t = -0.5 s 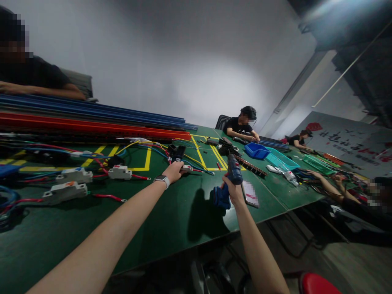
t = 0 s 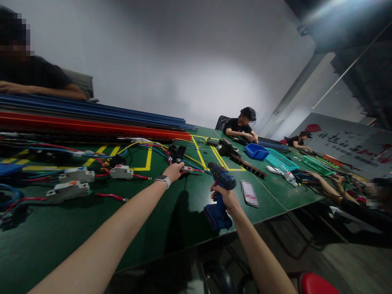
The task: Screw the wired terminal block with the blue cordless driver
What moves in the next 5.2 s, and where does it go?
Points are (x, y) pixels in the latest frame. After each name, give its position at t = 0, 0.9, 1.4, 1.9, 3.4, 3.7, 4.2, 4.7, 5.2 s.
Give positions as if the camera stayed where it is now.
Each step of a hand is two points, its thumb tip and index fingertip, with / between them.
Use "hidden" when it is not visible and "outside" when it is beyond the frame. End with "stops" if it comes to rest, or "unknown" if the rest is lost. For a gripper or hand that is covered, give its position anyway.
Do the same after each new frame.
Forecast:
right hand: (213, 187)/(214, 186) (208, 192)/(208, 192) (207, 193)/(208, 195) stops

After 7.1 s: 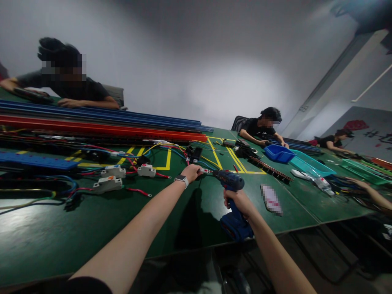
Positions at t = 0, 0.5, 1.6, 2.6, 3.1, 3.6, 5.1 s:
right hand: (226, 195)/(226, 197) (226, 195)/(226, 197) (225, 196)/(226, 198) (220, 189)/(221, 191) stops

